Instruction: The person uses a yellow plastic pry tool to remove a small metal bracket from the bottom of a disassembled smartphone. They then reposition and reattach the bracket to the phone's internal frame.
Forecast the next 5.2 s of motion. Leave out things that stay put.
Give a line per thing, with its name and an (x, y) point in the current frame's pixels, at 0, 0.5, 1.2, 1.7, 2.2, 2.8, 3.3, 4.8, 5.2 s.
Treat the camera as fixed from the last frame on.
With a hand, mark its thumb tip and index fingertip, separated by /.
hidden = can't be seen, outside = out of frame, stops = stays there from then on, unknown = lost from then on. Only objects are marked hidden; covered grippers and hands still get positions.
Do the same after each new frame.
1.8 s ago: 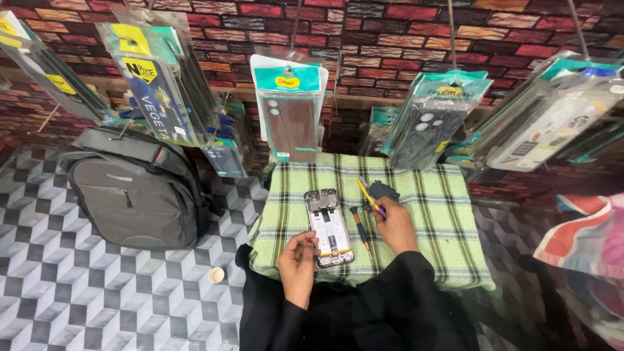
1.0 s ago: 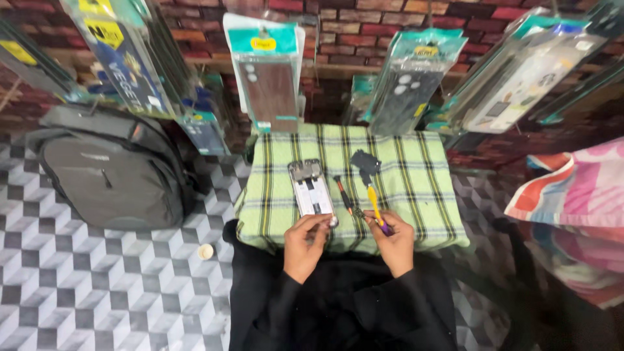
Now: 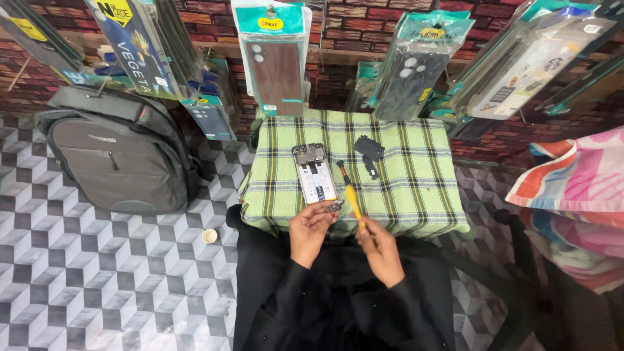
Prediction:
yellow and purple toothbrush: (362, 223) (354, 235) (352, 236) (351, 235) (360, 231) (355, 233) (357, 230) (356, 231) (354, 234)
small metal bracket (phone circuit board piece): (334, 207) (326, 208) (326, 209) (323, 206) (330, 206) (328, 208) (329, 206) (320, 204) (324, 205)
left hand: (335, 207)/(335, 195) (331, 206)/(329, 192) (322, 204)/(330, 193) (323, 204)/(320, 188) (325, 204)/(322, 189) (324, 204)/(322, 189) (324, 202)/(322, 189) (312, 201)/(310, 188) (319, 213)/(319, 207)
right hand: (355, 222)/(348, 205) (349, 232)/(343, 219) (348, 236)/(340, 222) (349, 238)/(342, 225) (356, 232)/(349, 218) (353, 234)/(347, 219) (354, 231)/(346, 217) (354, 232)/(347, 220) (352, 236)/(346, 224)

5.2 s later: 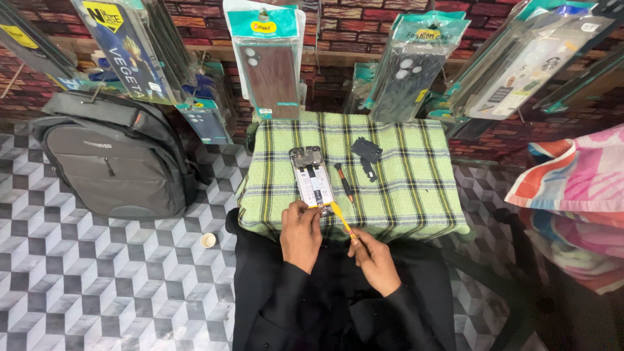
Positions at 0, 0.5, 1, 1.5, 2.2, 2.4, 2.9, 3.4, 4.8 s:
left hand: (318, 215)/(317, 209) (326, 218)/(321, 207) (312, 200)/(316, 196) (312, 203)/(320, 199) (312, 213)/(326, 195) stops
right hand: (352, 238)/(346, 226) (351, 237)/(346, 225) (345, 244)/(331, 234) (350, 242)/(338, 231) (347, 244)/(336, 233) (346, 245)/(339, 232) (348, 245)/(342, 230) stops

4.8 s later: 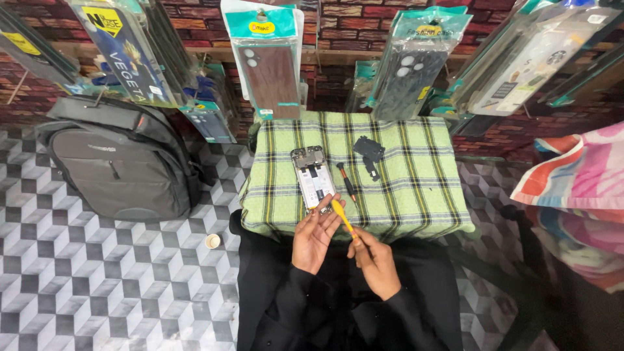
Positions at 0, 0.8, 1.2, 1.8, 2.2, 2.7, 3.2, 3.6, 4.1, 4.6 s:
yellow and purple toothbrush: (354, 235) (351, 237) (355, 237) (351, 240) (346, 245) (345, 251) (346, 258) (349, 257) (351, 255) (354, 253)
small metal bracket (phone circuit board piece): (326, 210) (322, 210) (325, 210) (323, 208) (314, 216) (308, 224) (316, 229) (317, 232) (317, 237) (316, 240)
left hand: (315, 208)/(331, 195) (314, 209)/(330, 196) (314, 208)/(331, 195) (310, 206)/(328, 194) (298, 205)/(310, 188) (297, 206)/(318, 191) (316, 217)/(324, 193) (321, 222)/(326, 192) (305, 207)/(329, 196) (292, 204)/(332, 197)
right hand: (355, 241)/(349, 228) (352, 244)/(346, 230) (355, 241)/(350, 227) (353, 244)/(348, 230) (348, 249)/(338, 237) (348, 255)/(335, 247) (347, 259)/(337, 250) (352, 261)/(343, 252) (353, 259)/(346, 250) (356, 256)/(343, 250)

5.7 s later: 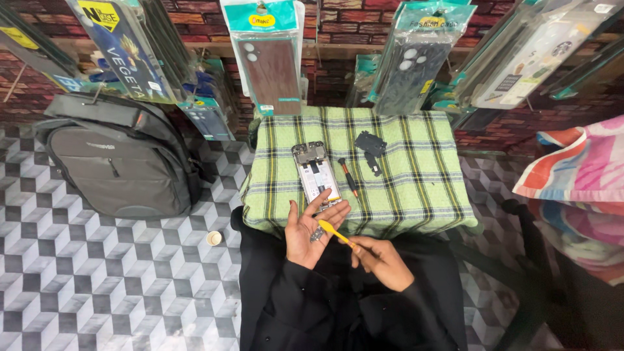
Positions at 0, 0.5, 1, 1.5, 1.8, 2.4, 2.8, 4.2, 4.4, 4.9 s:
yellow and purple toothbrush: (352, 246) (348, 252) (347, 256) (348, 255) (354, 248) (351, 247) (351, 248) (351, 247) (361, 244) (396, 228)
small metal bracket (phone circuit board piece): (317, 234) (319, 230) (317, 230) (318, 230) (316, 233) (315, 234) (316, 234) hidden hidden (369, 226)
left hand: (290, 200)/(331, 192) (290, 200)/(331, 192) (290, 200)/(330, 191) (292, 200)/(330, 191) (291, 200)/(329, 192) (291, 200)/(330, 193) (291, 199)/(330, 192) (313, 202)/(353, 197) (319, 205)/(358, 200) (361, 229)/(363, 215)
right hand: (355, 248)/(341, 241) (351, 254)/(339, 251) (349, 257)/(336, 252) (348, 256)/(337, 251) (356, 249)/(342, 244) (351, 248)/(344, 243) (352, 249)/(344, 241) (338, 249)/(341, 232) (348, 240)/(352, 227) (380, 218)/(373, 218)

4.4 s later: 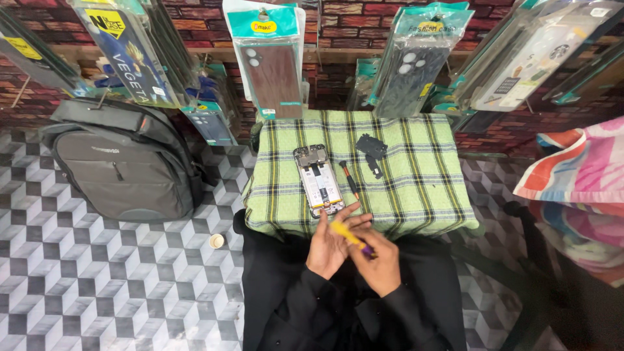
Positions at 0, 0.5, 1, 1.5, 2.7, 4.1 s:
yellow and purple toothbrush: (363, 247) (398, 231) (373, 238) (371, 241) (389, 197) (394, 173)
small metal bracket (phone circuit board piece): hidden (371, 228) (349, 216) (349, 211) hidden (319, 213)
left hand: (321, 208)/(359, 203) (363, 232)/(364, 218) (343, 219)/(343, 207) (338, 220)/(338, 208) (306, 203)/(304, 196) (318, 214)/(316, 203)
right hand: (350, 242)/(353, 229) (382, 221)/(375, 220) (369, 233)/(360, 230) (368, 236)/(355, 238) (389, 197)/(387, 185) (364, 178)/(366, 179)

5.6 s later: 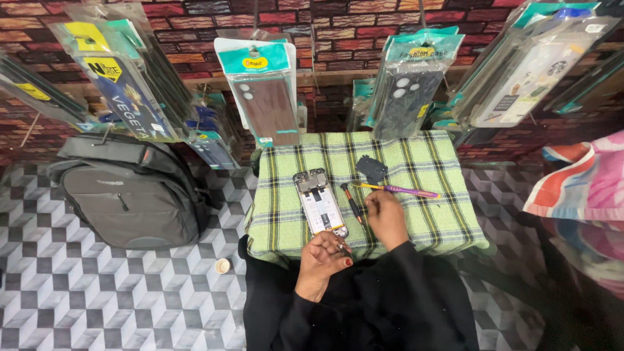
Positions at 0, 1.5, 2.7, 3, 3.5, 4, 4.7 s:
left hand: (350, 262)/(337, 245) (348, 243)/(354, 237) (352, 249)/(352, 237) (353, 250)/(353, 237) (354, 251)/(354, 240) (353, 249)/(353, 238) (351, 244)/(356, 236)
right hand: (365, 194)/(365, 193) (369, 242)/(364, 233) (368, 244)/(368, 229) (368, 243)/(367, 229) (368, 243)/(368, 230) (370, 242)/(371, 225) (361, 249)/(360, 234)

